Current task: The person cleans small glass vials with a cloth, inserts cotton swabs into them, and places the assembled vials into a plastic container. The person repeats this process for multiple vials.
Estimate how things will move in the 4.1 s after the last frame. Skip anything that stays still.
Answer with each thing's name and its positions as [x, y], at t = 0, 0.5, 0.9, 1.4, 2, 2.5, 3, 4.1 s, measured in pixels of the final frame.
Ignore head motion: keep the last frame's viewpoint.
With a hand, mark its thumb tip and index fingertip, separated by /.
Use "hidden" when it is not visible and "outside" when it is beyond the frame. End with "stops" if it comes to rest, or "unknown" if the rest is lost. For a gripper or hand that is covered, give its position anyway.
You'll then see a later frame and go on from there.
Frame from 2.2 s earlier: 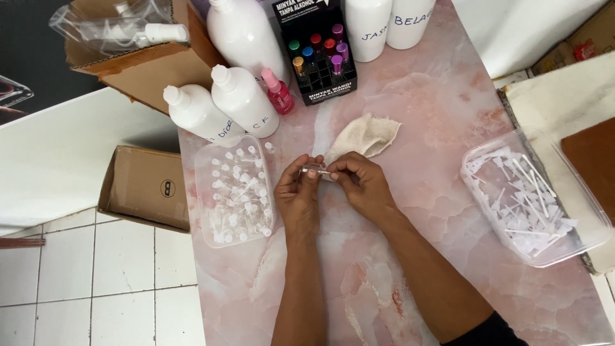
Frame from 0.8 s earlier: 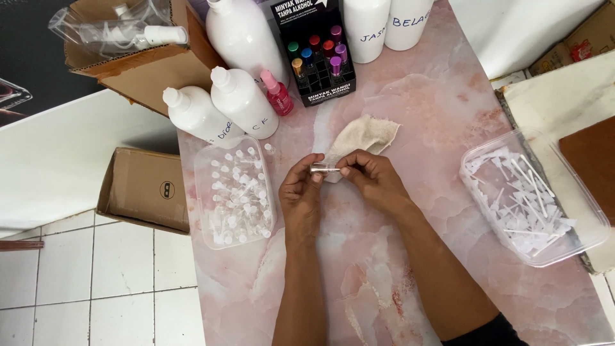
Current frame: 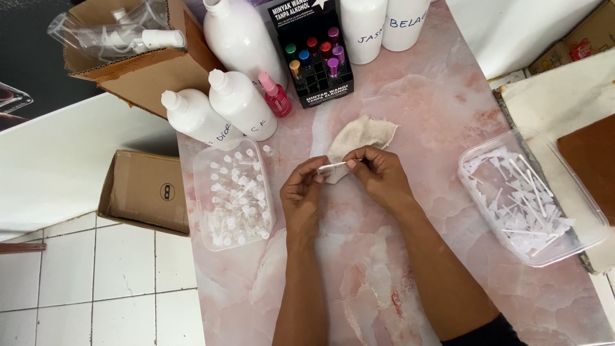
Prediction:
white cotton swab: [334, 165] [332, 170] [333, 166] [330, 167] [337, 164] [333, 163] [336, 168] [348, 160]
small clear glass vial: [323, 170] [319, 174] [320, 172] [319, 171] [322, 170] [319, 168] [326, 175] [339, 173]
left hand: [321, 174]/[322, 161] [314, 168]/[321, 161] [326, 173]/[323, 164] [309, 167]/[322, 159] [325, 185]/[326, 167] [318, 172]/[314, 161] [318, 163]/[333, 170] [346, 180]/[338, 162]
right hand: [350, 162]/[343, 163] [342, 167]/[337, 170] [344, 160]/[338, 163] [342, 161]/[336, 165] [344, 161]/[338, 163] [348, 162]/[343, 163] [336, 162]/[331, 159] [346, 153]/[344, 150]

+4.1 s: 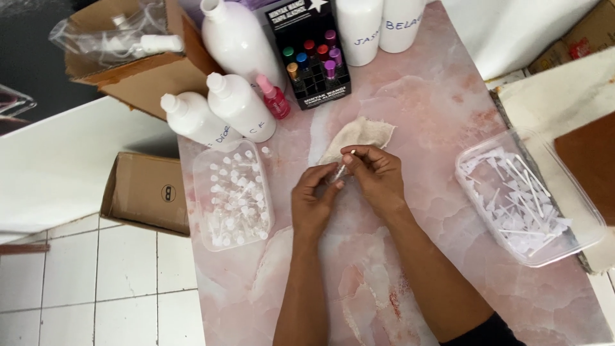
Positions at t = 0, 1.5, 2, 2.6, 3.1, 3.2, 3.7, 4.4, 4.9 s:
white cotton swab: [346, 161] [372, 184] [374, 190] [370, 193] [370, 193] [370, 193] [370, 193] hidden hidden
small clear glass vial: [337, 175] hidden hidden hidden hidden hidden hidden hidden [333, 195]
small white plastic vial stopper: hidden hidden hidden hidden hidden hidden hidden [443, 200] [341, 190]
left hand: [344, 182]/[336, 164] [356, 225]/[336, 198] [357, 244]/[332, 220] [417, 259]/[420, 259] [500, 202]/[499, 197] [495, 202]/[494, 200] [497, 198]/[514, 173] [430, 200]/[433, 191] [332, 193]/[328, 184]
right hand: [344, 155]/[342, 151] [374, 196]/[372, 184] [378, 209]/[380, 197] [446, 270]/[435, 259] [494, 180]/[506, 165] [494, 176]/[500, 169] [532, 189]/[512, 195] [431, 203]/[447, 189] [340, 186]/[345, 181]

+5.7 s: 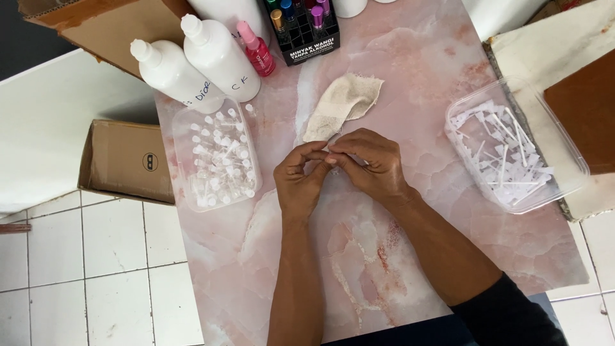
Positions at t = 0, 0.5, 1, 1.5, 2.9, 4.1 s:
left hand: [338, 159]/[327, 144] [334, 160]/[328, 144] [341, 166]/[329, 146] [339, 168]/[330, 148] [340, 173]/[333, 151] [345, 178]/[336, 154]
right hand: [327, 152]/[329, 149] [331, 155]/[329, 147] [332, 155]/[327, 153] [332, 160]/[328, 157] [334, 164]/[329, 167] [338, 172]/[333, 175]

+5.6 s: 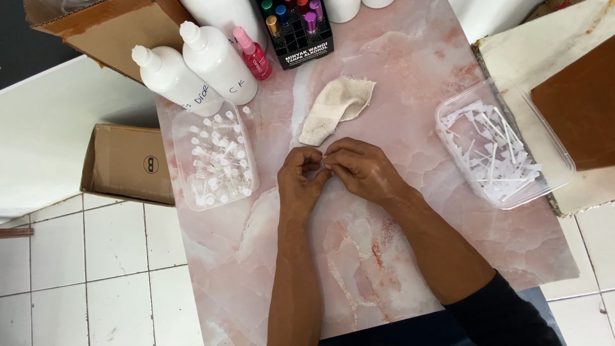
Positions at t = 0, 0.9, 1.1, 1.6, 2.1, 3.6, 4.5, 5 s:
small clear glass vial: hidden hidden hidden hidden hidden [321, 157] [221, 175] [218, 183]
small white plastic vial stopper: hidden hidden hidden hidden hidden [321, 152] [223, 172] [219, 179]
left hand: [333, 166]/[320, 159] [331, 163]/[324, 153] [333, 164]/[324, 153] [331, 163]/[326, 154] [330, 161]/[326, 157] [330, 166]/[323, 151] [181, 188]/[188, 174] [183, 185]/[215, 173]
right hand: [328, 162]/[325, 166] [325, 161]/[319, 159] [324, 159]/[320, 159] [324, 157]/[326, 162] [321, 156]/[324, 162] [319, 156]/[321, 158] [222, 170]/[223, 171] [225, 182]/[221, 184]

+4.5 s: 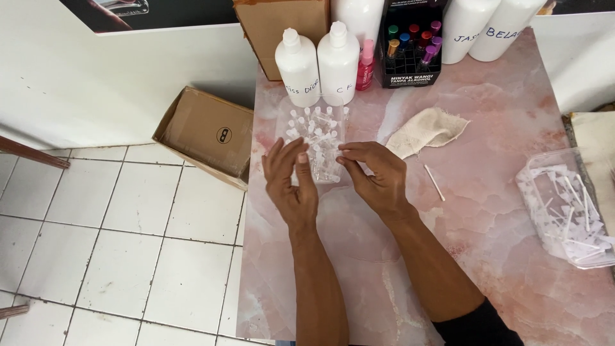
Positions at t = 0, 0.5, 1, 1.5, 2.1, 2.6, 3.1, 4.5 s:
left hand: [301, 154]/[307, 145] [299, 152]/[323, 152] [329, 152]/[335, 150] [410, 173]/[413, 178] [427, 188]/[419, 203] [443, 192]/[448, 198] outside outside
right hand: [337, 151]/[340, 151] [331, 162]/[330, 163] [348, 161]/[345, 160] [401, 195]/[397, 202] [421, 209]/[418, 208] [474, 235]/[473, 233] outside outside

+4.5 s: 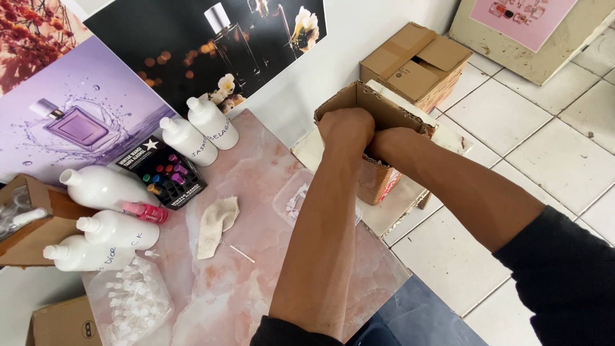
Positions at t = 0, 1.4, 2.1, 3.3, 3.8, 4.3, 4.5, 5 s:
small clear glass vial: hidden [282, 183] [194, 272] [196, 270] hidden hidden hidden hidden
cream cloth: [217, 225] [217, 225] [217, 225] [217, 233] [204, 252] [203, 259] [212, 258] [214, 259]
left hand: [358, 142]/[362, 144] [254, 183]/[274, 164] [185, 276]/[192, 260] [201, 270]/[200, 261] [217, 268]/[211, 253] [202, 265]/[203, 256] [206, 265]/[208, 263] [184, 267]/[191, 270]
right hand: [390, 145]/[395, 152] [277, 185]/[281, 173] [196, 275]/[184, 269] [228, 243]/[225, 228] [211, 250]/[210, 252] [207, 250]/[203, 252] [202, 277]/[199, 256] [209, 251]/[222, 267]

